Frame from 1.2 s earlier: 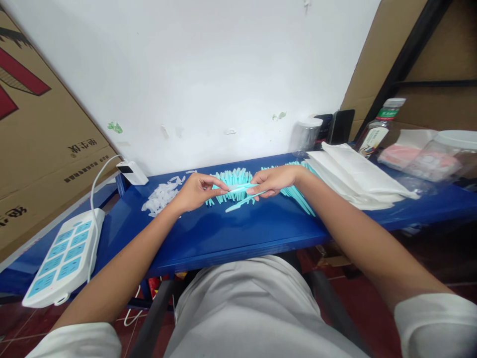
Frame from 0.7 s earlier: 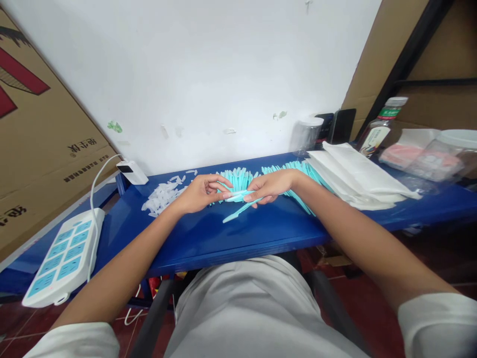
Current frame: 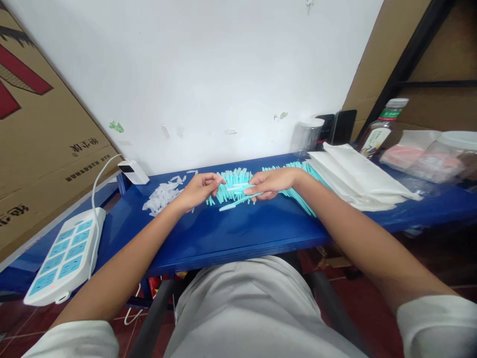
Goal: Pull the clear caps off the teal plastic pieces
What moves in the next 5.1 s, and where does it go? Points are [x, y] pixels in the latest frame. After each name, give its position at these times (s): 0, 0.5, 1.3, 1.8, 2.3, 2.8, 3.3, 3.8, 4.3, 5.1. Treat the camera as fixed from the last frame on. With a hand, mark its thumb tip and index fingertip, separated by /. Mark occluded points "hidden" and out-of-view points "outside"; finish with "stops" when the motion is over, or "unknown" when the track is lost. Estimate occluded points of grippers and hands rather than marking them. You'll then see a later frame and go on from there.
small bunch of teal plastic pieces: [247, 192] [247, 189] [245, 186] stops
clear plastic cap: hidden hidden [196, 211] [199, 211] [200, 211] [200, 210] [201, 210] [206, 212] [219, 218] [219, 218]
clear plastic cap: hidden hidden hidden hidden hidden hidden hidden [217, 199] [228, 209] [228, 209]
left hand: [226, 180]/[225, 187] [224, 184]/[224, 184] [224, 184]/[225, 180] [225, 179]/[224, 181] [223, 176]/[222, 181] [222, 180]/[220, 179] [213, 193]/[219, 178] [220, 190]/[224, 181] [223, 188]/[222, 187] [227, 206]/[220, 205]
right hand: [245, 194]/[255, 203] [242, 185]/[257, 198] [242, 183]/[254, 194] [242, 182]/[255, 192] [242, 182]/[253, 194] [241, 184]/[258, 186] [242, 180]/[257, 183] [243, 179]/[256, 184] [243, 179]/[259, 182] [245, 183]/[260, 185]

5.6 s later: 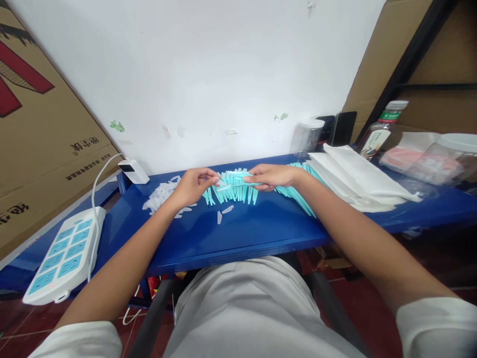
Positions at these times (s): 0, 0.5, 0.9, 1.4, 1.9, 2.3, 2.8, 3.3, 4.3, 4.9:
small bunch of teal plastic pieces: [244, 181] [246, 178] [245, 176] [246, 175] [245, 175] [244, 175] [244, 174] [239, 175] [245, 170] [246, 171]
clear plastic cap: [227, 210] [227, 210] [227, 210] [227, 210] [227, 210] [227, 210] [227, 210] [227, 210] [233, 211] [238, 215]
clear plastic cap: [218, 177] [223, 173] [219, 170] [209, 168] [212, 168] [220, 170] [220, 170] [229, 177] hidden hidden
left hand: [221, 179]/[220, 181] [222, 174]/[223, 174] [218, 170]/[222, 168] [210, 160]/[213, 173] [217, 166]/[215, 169] [219, 171]/[216, 168] [218, 171]/[215, 167] [228, 178]/[224, 176] [235, 214]/[226, 213] [237, 209]/[233, 204]
right hand: [245, 180]/[260, 183] [244, 177]/[258, 181] [244, 176]/[259, 180] [244, 175]/[260, 179] [244, 174]/[258, 179] [242, 175]/[257, 180] [242, 174]/[257, 180] [237, 176]/[252, 183] [242, 169]/[256, 177] [242, 172]/[256, 177]

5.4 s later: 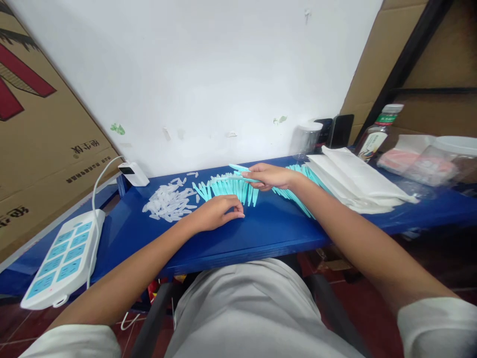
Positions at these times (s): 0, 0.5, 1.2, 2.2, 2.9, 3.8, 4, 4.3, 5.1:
small bunch of teal plastic pieces: [244, 174] [245, 173] [243, 177] [241, 183] [240, 192] [243, 175] [242, 177] [239, 177] [231, 182]
clear plastic cap: hidden hidden [215, 170] [226, 182] hidden hidden hidden hidden hidden
left hand: [245, 215]/[242, 217] [241, 205]/[243, 210] [216, 168]/[219, 173] [228, 182]/[223, 180] [235, 194]/[231, 193] [223, 176]/[212, 198] [223, 176]/[215, 198] [223, 177]/[214, 198] [210, 174]/[220, 175]
right hand: [242, 175]/[256, 180] [242, 173]/[256, 179] [240, 179]/[254, 183] [240, 185]/[245, 194] [240, 201]/[250, 204] [236, 177]/[252, 181] [235, 179]/[250, 184] [232, 181]/[245, 185] [225, 190]/[242, 197]

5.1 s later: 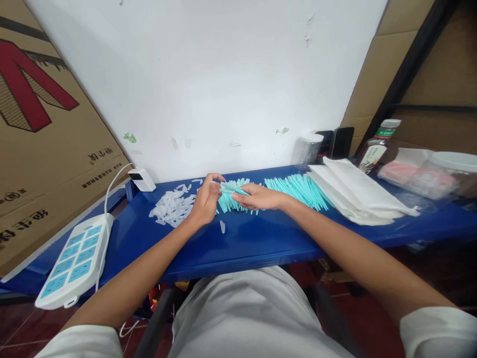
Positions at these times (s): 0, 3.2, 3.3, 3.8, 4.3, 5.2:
clear plastic cap: [222, 227] [222, 227] [222, 227] [222, 227] [222, 227] [235, 204]
right hand: [230, 199]/[245, 206] [260, 182]/[267, 188] [261, 183]/[268, 188] [256, 189]/[259, 192] [262, 178]/[266, 183] [266, 191]/[280, 186]

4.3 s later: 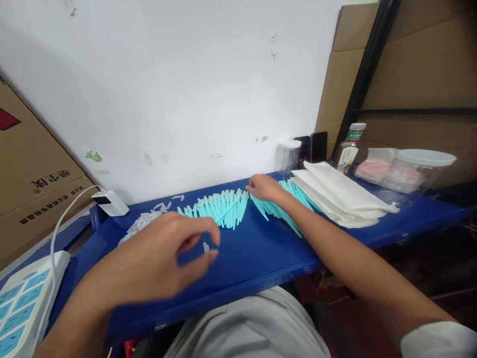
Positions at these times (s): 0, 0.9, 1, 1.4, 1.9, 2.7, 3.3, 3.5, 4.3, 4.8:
bunch of teal plastic pieces: hidden [265, 201] [265, 201] [266, 199] [263, 197] [248, 181] [241, 189] [240, 190] [242, 189] [245, 190]
clear plastic cap: [206, 249] [220, 221] [221, 218] [216, 211] [212, 208] [205, 197] [204, 193] [208, 195] hidden hidden
left hand: [206, 250]/[204, 243] [227, 226]/[223, 230] [227, 222]/[223, 225] [221, 214]/[217, 215] [218, 209]/[214, 211] [209, 199]/[206, 200] [202, 193]/[203, 197] [203, 195]/[204, 198] [203, 200]/[202, 200] [201, 209]/[207, 203]
right hand: [248, 189]/[253, 194] [253, 202]/[267, 195] [252, 205]/[265, 198] [260, 201]/[266, 199] [258, 202]/[261, 201] [240, 185]/[248, 188] [236, 196]/[242, 198] [235, 198]/[242, 200] [236, 195]/[242, 198] [241, 197]/[250, 197]

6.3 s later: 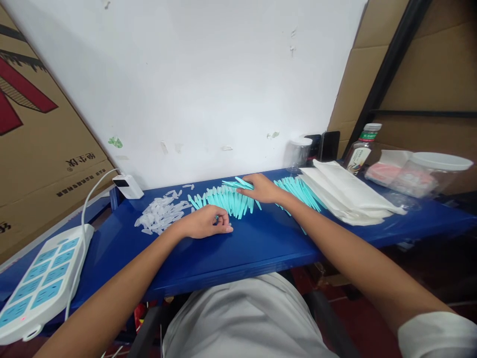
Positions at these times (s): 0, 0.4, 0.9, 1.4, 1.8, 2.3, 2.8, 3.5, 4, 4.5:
bunch of teal plastic pieces: [241, 185] [241, 186] [239, 191] [239, 191] [239, 191] [239, 191] [239, 192] [238, 191] [237, 198] [236, 192]
clear plastic cap: [230, 228] [215, 186] [213, 184] [216, 185] [213, 185] [215, 187] [215, 185] [215, 185] [221, 191] hidden
left hand: [234, 230]/[227, 231] [218, 188]/[214, 187] [213, 183]/[211, 181] [215, 186]/[213, 183] [213, 185]/[208, 182] [216, 187]/[210, 186] [214, 184]/[205, 184] [215, 185]/[207, 186] [222, 194]/[213, 193] [211, 186]/[212, 180]
right hand: [237, 190]/[252, 190] [234, 195]/[242, 200] [234, 197]/[238, 205] [235, 197]/[238, 205] [235, 200]/[238, 206] [235, 199]/[238, 207] [236, 199]/[238, 206] [236, 198]/[238, 207] [235, 205]/[236, 214] [234, 200]/[234, 209]

